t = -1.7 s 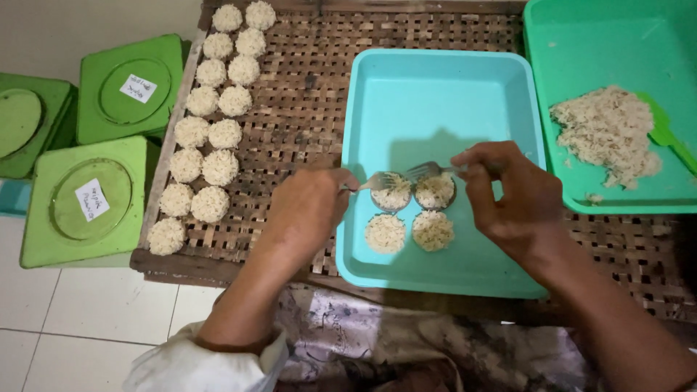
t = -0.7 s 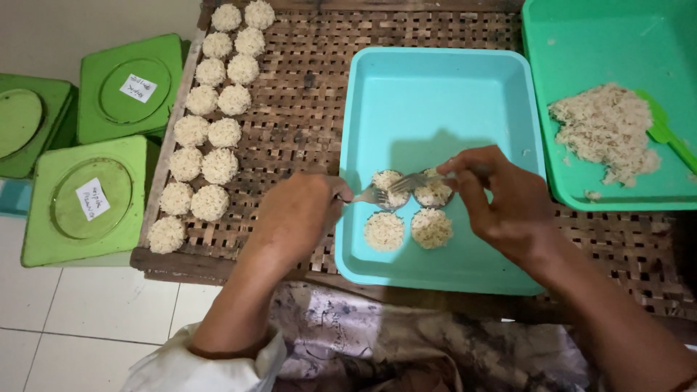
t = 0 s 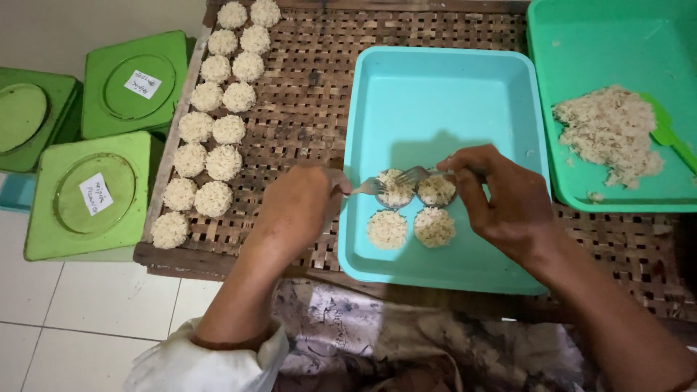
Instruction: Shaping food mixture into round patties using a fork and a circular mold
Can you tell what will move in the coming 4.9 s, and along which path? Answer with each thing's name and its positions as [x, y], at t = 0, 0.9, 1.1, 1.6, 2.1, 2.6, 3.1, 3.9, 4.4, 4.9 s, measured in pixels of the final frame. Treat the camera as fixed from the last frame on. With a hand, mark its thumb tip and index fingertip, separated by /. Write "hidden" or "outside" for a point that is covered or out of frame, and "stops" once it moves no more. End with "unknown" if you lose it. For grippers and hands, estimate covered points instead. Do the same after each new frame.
metal fork: [357, 189] [355, 180] [356, 185] [359, 182] [351, 187] [346, 180] [343, 175] [351, 187] [352, 186] [359, 186]
metal fork: [444, 171] [444, 167] [445, 167] [429, 176] [442, 168] [430, 166] [427, 161] [448, 171] [444, 176] [432, 178]
left hand: [338, 197]/[336, 204] [331, 186]/[344, 191] [335, 186]/[345, 192] [337, 184]/[348, 188] [333, 195]/[335, 198] [329, 195]/[336, 200] [318, 183]/[332, 184] [337, 192]/[340, 191] [336, 193]/[341, 191] [344, 189]/[355, 188]
right hand: [460, 168]/[451, 162] [456, 162]/[446, 159] [462, 164]/[453, 158] [441, 180]/[432, 173] [459, 164]/[453, 159] [446, 166]/[435, 158] [440, 155]/[431, 149] [470, 173]/[465, 160] [464, 178]/[466, 165] [445, 184]/[439, 172]

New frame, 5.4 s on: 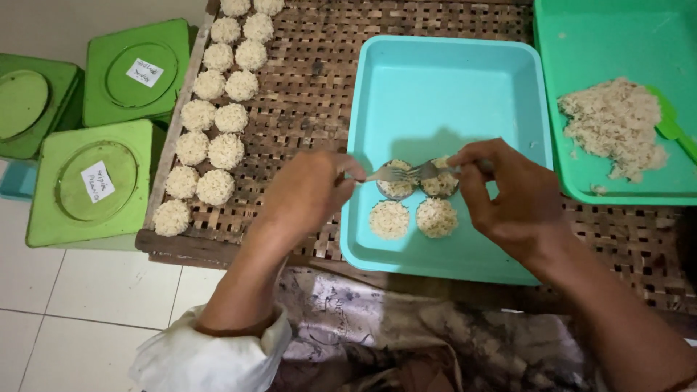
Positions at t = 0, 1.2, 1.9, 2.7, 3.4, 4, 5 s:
metal fork: [369, 177] [369, 184] [357, 172] [355, 172] [356, 171] [348, 166] [348, 178]
metal fork: [454, 169] [454, 165] [442, 158] [438, 152] [446, 151] [435, 157] [437, 167]
left hand: [352, 183]/[363, 180] [356, 185]/[364, 183] [334, 175]/[348, 179] [335, 175]/[346, 176] [337, 179]/[348, 178] [326, 173]/[336, 174] [327, 180]/[337, 184]
right hand: [464, 169]/[462, 159] [465, 165]/[467, 157] [463, 150]/[455, 145] [459, 143]/[448, 141] [463, 145]/[455, 141] [448, 153]/[443, 151] [454, 167]/[452, 158]

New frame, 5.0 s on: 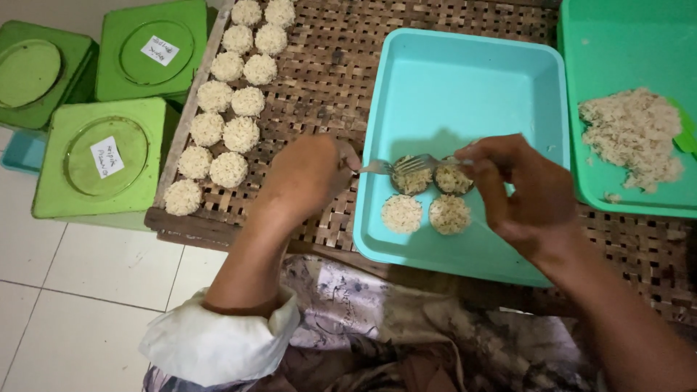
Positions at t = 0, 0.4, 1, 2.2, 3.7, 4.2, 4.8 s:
metal fork: [363, 169] [362, 168] [364, 177] [371, 175] [415, 156] [429, 166] [426, 168]
metal fork: [457, 162] [464, 167] [455, 171] [459, 171] [550, 128] [550, 133] [539, 151]
left hand: [342, 170]/[351, 175] [345, 174]/[352, 172] [350, 173]/[356, 177] [355, 171]/[363, 176] [391, 167]/[405, 162] [407, 177]/[418, 172] [401, 177]/[412, 172]
right hand: [475, 163]/[473, 154] [491, 170]/[489, 157] [477, 174]/[477, 161] [472, 174]/[476, 161] [584, 119]/[576, 119] [579, 124]/[572, 122] [562, 140]/[555, 138]

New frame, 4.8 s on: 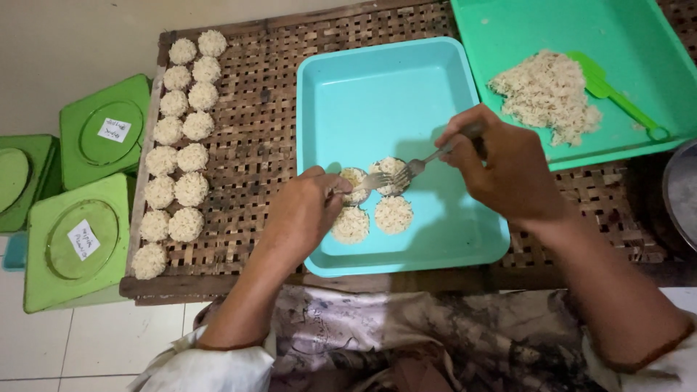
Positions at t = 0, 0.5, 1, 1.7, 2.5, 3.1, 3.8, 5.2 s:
metal fork: [357, 185] [357, 186] [362, 186] [364, 189] [353, 179] [356, 181] [335, 180] [345, 175]
metal fork: [439, 151] [437, 142] [446, 155] [443, 152] [439, 143] [429, 151] [422, 142] [440, 141]
left hand: [335, 199]/[346, 191] [336, 199]/[345, 194] [346, 198]/[355, 193] [349, 200]/[358, 194] [334, 191]/[344, 182] [343, 192]/[354, 184] [323, 189]/[334, 182] [333, 186]/[342, 180]
right hand: [455, 137]/[448, 137] [448, 132]/[444, 134] [461, 143]/[457, 139] [462, 136]/[457, 136] [451, 138]/[448, 135] [439, 146]/[433, 142] [437, 132]/[432, 132] [449, 132]/[445, 135]

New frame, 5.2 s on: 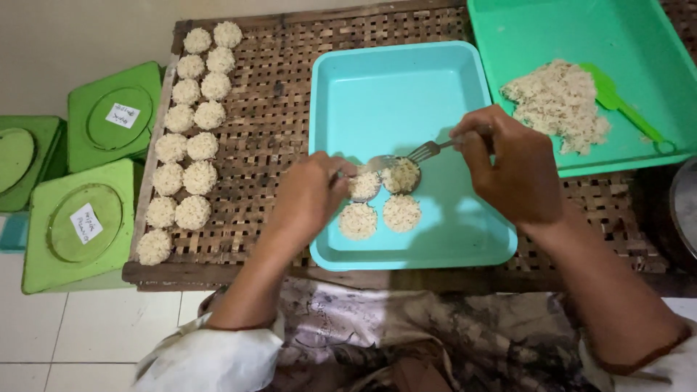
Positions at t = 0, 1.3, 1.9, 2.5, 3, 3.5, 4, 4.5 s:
metal fork: [453, 142] [441, 143] [436, 135] [433, 134] [446, 146] [444, 152] [445, 166] [444, 164]
right hand: [463, 134]/[459, 136] [450, 136]/[450, 133] [457, 123]/[454, 116] [456, 128]/[452, 119] [470, 138]/[460, 135] [472, 146]/[460, 144] [479, 162]/[469, 158] [469, 165]/[473, 157]

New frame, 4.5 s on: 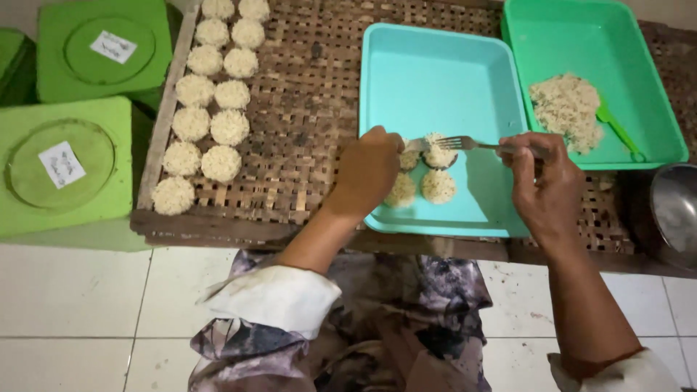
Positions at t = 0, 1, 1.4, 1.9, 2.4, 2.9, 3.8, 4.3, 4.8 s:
metal fork: [493, 146] [505, 140] [497, 146] [513, 149] [498, 139] [513, 143] [506, 156] [502, 158] [510, 162]
left hand: [393, 151]/[398, 148] [386, 166]/[391, 158] [386, 165]/[390, 158] [396, 162]/[407, 154] [388, 162]/[397, 156] [394, 156]/[397, 154] [387, 169]/[391, 165] [392, 159]/[399, 154] [388, 164]/[396, 159]
right hand: [518, 149]/[520, 142] [533, 142]/[525, 140] [520, 148]/[516, 146] [537, 148]/[531, 145] [531, 141]/[524, 136] [546, 148]/[553, 143] [541, 161]/[530, 155] [536, 166]/[530, 163] [537, 169]/[530, 167]

